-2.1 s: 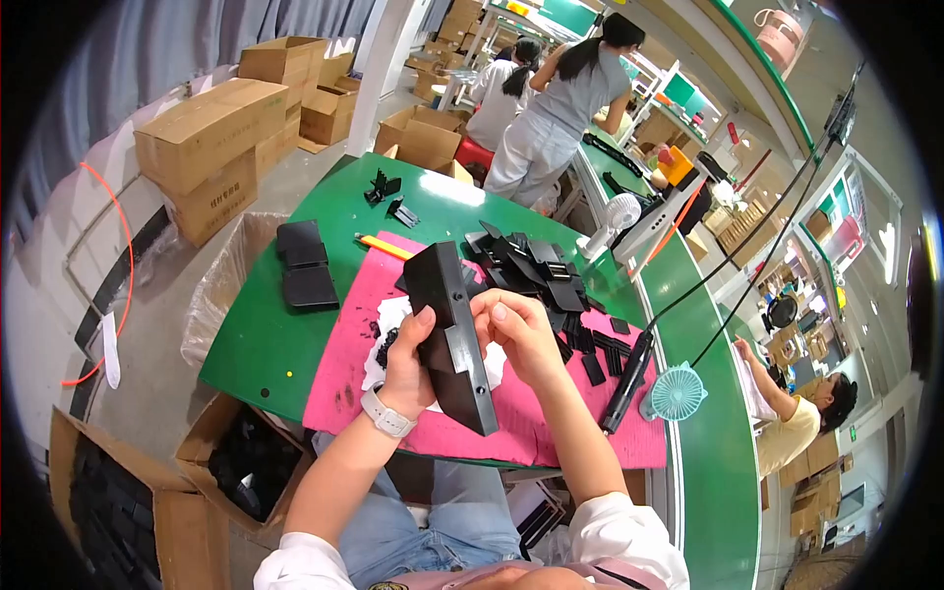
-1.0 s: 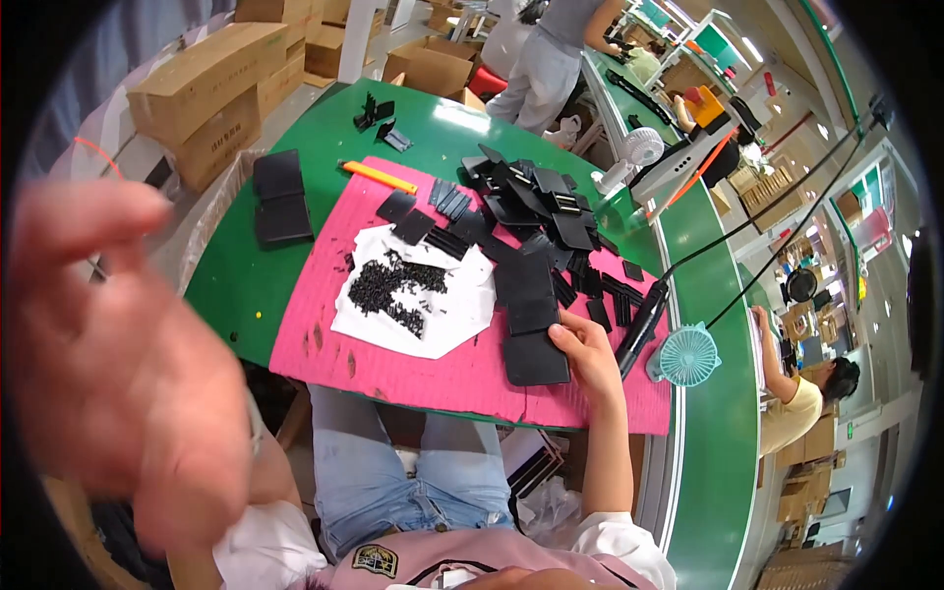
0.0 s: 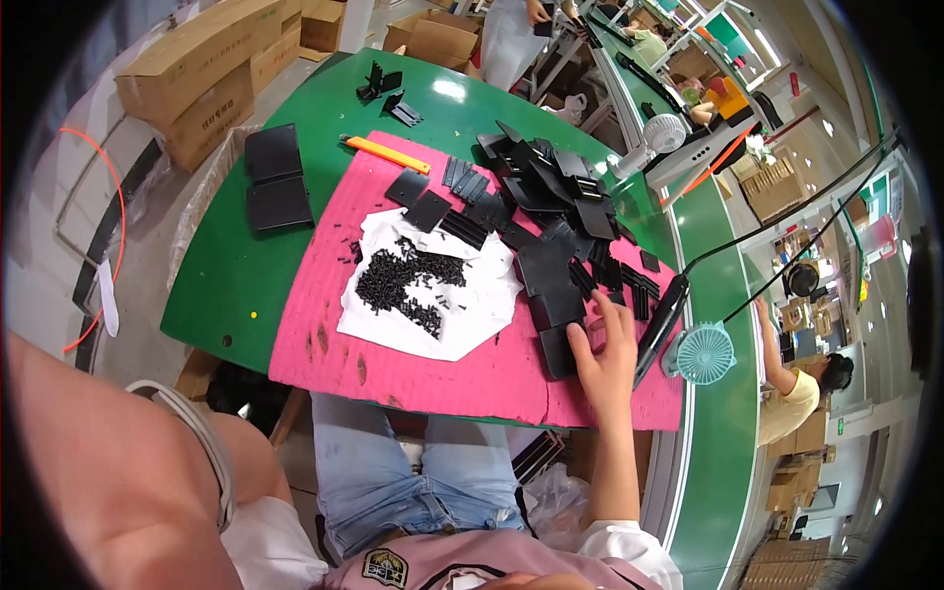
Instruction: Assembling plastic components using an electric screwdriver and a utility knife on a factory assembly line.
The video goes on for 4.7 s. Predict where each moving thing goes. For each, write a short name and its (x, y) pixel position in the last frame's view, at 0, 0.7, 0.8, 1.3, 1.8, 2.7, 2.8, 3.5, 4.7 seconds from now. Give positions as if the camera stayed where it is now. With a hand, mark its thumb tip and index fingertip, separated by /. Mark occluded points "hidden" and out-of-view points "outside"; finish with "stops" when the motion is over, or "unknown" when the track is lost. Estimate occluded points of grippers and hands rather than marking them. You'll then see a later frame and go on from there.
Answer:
black plastic hinged panel: (556, 307) (556, 307) (556, 307) (566, 293) (319, 192) (283, 183) stops
black plastic hinged panel: hidden hidden hidden hidden hidden (531, 170) (523, 169) (462, 208) (527, 307)
small black cover plate: hidden hidden hidden hidden hidden hidden hidden (551, 266) (529, 309)
right hand: (576, 329)/(598, 295) (758, 409)/(811, 334) (771, 406)/(810, 333) (539, 329)/(593, 281) (561, 363)/(589, 333) (536, 189)/(550, 158) (531, 189)/(543, 160) (556, 282)/(579, 252) (539, 337)/(551, 303)

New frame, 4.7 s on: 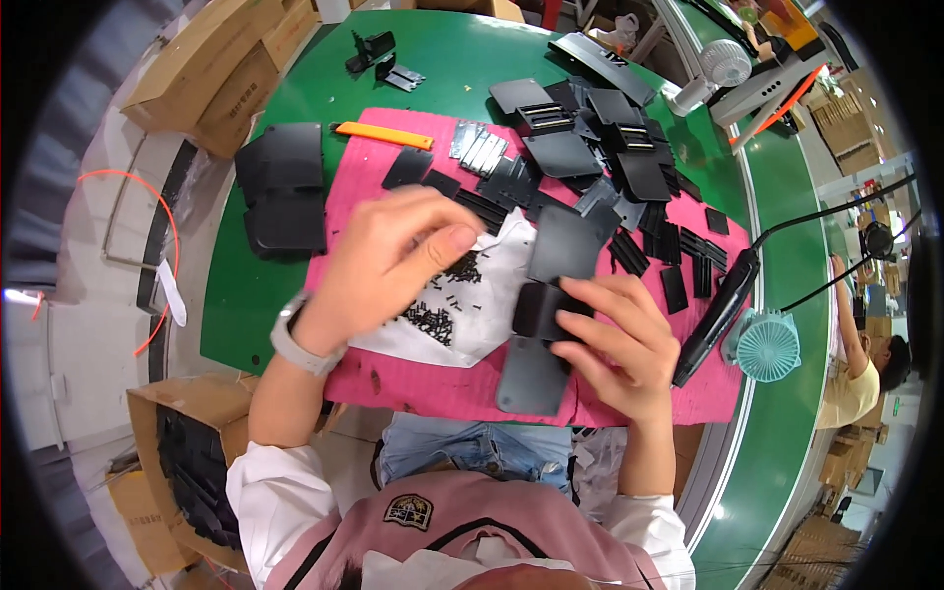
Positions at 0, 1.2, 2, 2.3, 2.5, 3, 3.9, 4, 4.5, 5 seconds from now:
black plastic hinged panel: (547, 310) (571, 328) stops
black electric screwdriver: (717, 316) (707, 315) (758, 324) (788, 397) (782, 423) (761, 435) (758, 365) (752, 359) (742, 342) (777, 391)
small black cover plate: (549, 313) (576, 327) stops
left hand: (478, 257)/(476, 223) (461, 252)/(457, 248) (470, 255)/(465, 250) (549, 353)/(549, 352) (575, 386)/(576, 382) (565, 389)/(568, 382) (558, 337)/(559, 330) (559, 338)/(560, 331) (559, 337)/(561, 330) (561, 346)/(560, 339)
right hand: (560, 345)/(571, 312) (701, 307)/(726, 311) (759, 345)/(755, 269) (827, 435)/(839, 328) (825, 457)/(825, 406) (792, 455)/(790, 407) (700, 362)/(715, 324) (668, 360)/(691, 326) (668, 352)/(678, 325) (775, 427)/(772, 365)

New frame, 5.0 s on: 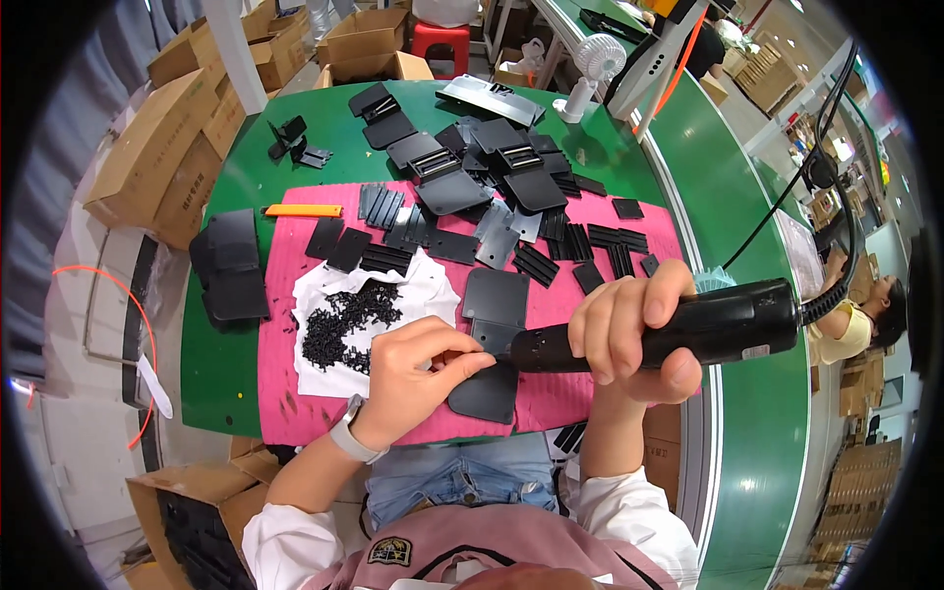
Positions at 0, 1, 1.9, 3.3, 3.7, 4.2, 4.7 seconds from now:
black plastic hinged panel: (491, 339) (491, 339) (487, 350) (491, 346) (498, 342) (455, 338) (380, 315)
black electric screwdriver: (653, 327) (623, 328) (578, 285) (640, 305) (588, 266) (625, 279) (625, 279)
small black cover plate: (494, 338) (494, 338) (494, 338) (494, 338) (506, 340) (462, 332) (391, 315)
left hand: (477, 358)/(474, 352) (462, 349)/(469, 342) (474, 345)/(462, 325) (480, 350)/(463, 320) (488, 371)/(477, 323) (442, 356)/(431, 312) (375, 318)/(308, 262)
right hand: (682, 367)/(657, 308) (699, 333)/(661, 291) (490, 330)/(499, 293) (579, 339)/(577, 233) (576, 275)/(610, 215) (496, 349)/(479, 262) (423, 355)/(427, 309)

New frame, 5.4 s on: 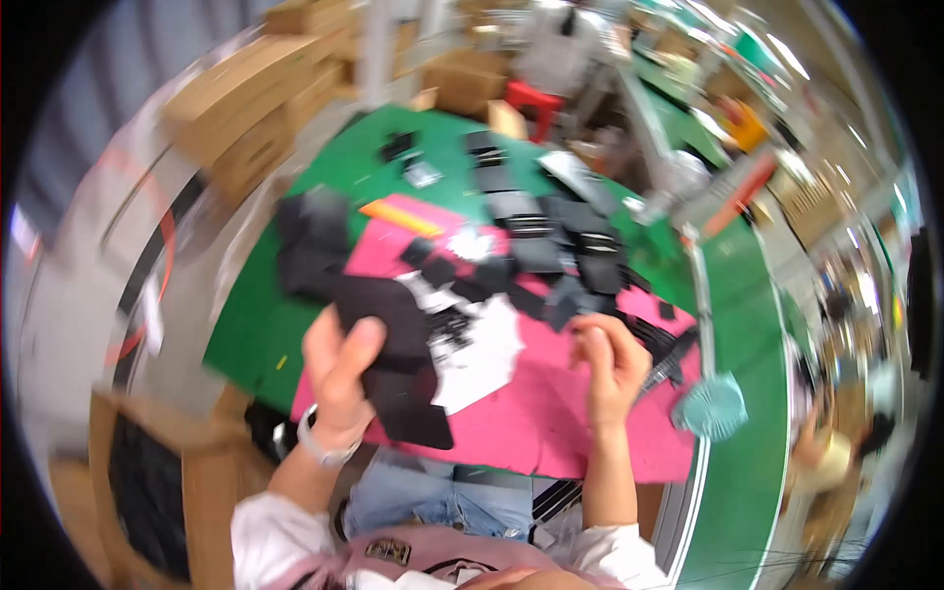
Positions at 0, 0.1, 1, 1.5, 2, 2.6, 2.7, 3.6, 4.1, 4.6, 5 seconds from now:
black plastic hinged panel: (528, 232) (528, 232) (528, 232) (540, 214) (462, 315) (448, 314) (453, 324) (501, 382) (536, 401) stops
black electric screwdriver: (667, 358) (667, 358) (667, 358) (667, 358) (667, 358) (667, 358) (667, 358) (667, 358) (667, 358) (654, 380) (645, 364)
small black cover plate: hidden hidden hidden hidden hidden (536, 266) (506, 324) (507, 383) (545, 402) stops
left hand: (383, 328)/(399, 295) (380, 344)/(399, 310) (199, 459)/(184, 456) (252, 337)/(251, 320) (450, 289)/(462, 268) (436, 283)/(451, 270) (437, 287)/(454, 273) (451, 315)/(465, 301) (458, 338)/(448, 323) (459, 324)/(458, 317) (459, 324)/(457, 320)
right hand: (593, 333)/(571, 336) (584, 335)/(572, 336) (517, 344)/(520, 342) (526, 237)/(563, 215) (528, 306)/(530, 274) (537, 288)/(539, 266) (514, 347)/(521, 328) (518, 411)/(525, 394) (552, 423)/(560, 408) (654, 360)/(697, 355) (645, 347)/(665, 345)

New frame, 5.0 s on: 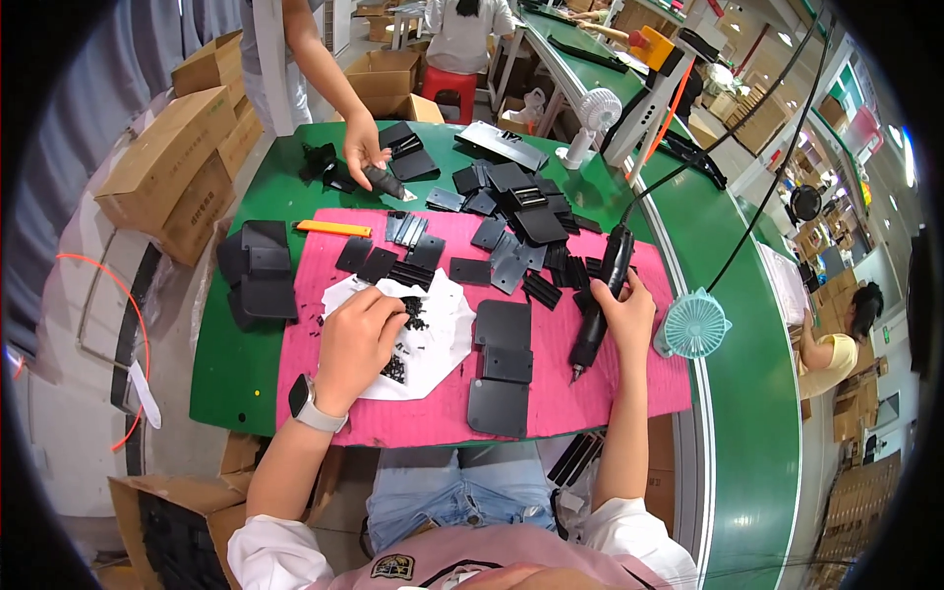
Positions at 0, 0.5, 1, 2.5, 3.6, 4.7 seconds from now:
black electric screwdriver: (602, 299) (639, 296) (637, 325) (639, 311) (632, 306) (627, 325)
left hand: (401, 318)/(398, 314) (407, 314)/(403, 312) (462, 328)/(479, 322) (480, 358)/(475, 353) (482, 360)/(475, 359) (475, 353)/(486, 343)
right hand: (597, 283)/(619, 275) (639, 298)/(629, 243) (722, 340)/(686, 271) (643, 319)/(619, 279) (589, 329)/(582, 296) (691, 326)/(663, 289)

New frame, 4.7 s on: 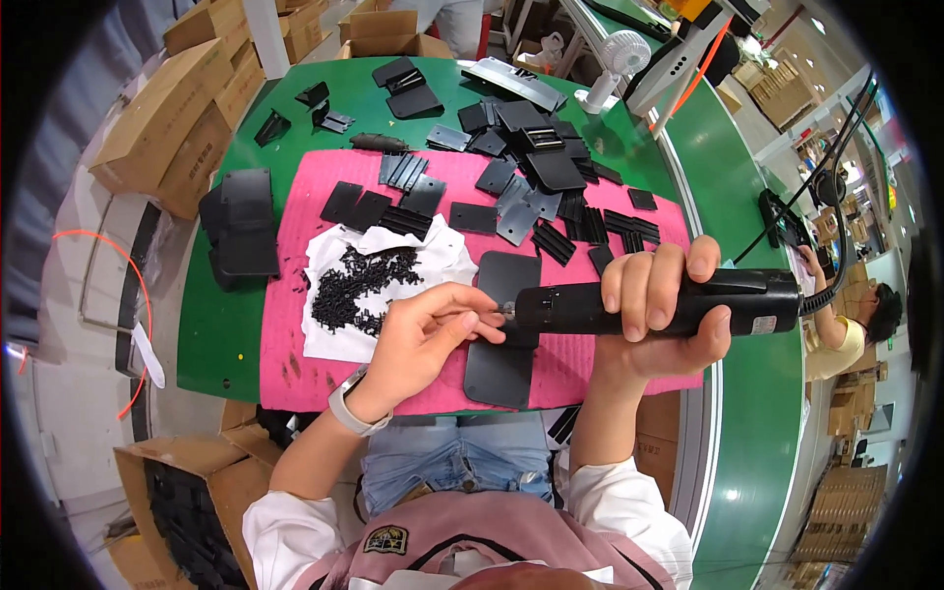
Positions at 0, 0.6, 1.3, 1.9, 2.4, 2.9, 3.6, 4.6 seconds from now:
black electric screwdriver: (653, 304) (640, 307) (641, 300) (615, 267) (608, 264) (605, 289) (650, 297) (641, 286)
left hand: (474, 316)/(487, 305) (478, 341)/(493, 328) (485, 337)/(490, 303) (488, 332)/(476, 316) (488, 330)/(473, 311) (485, 323)/(471, 302) (507, 314)/(479, 301) (147, 415)/(135, 408)
right hand: (730, 319)/(701, 267) (719, 321)/(680, 257) (726, 298)/(685, 241) (556, 296)/(553, 256) (552, 305)/(541, 258) (517, 339)/(523, 278) (660, 240)/(652, 212) (512, 261)/(524, 219)

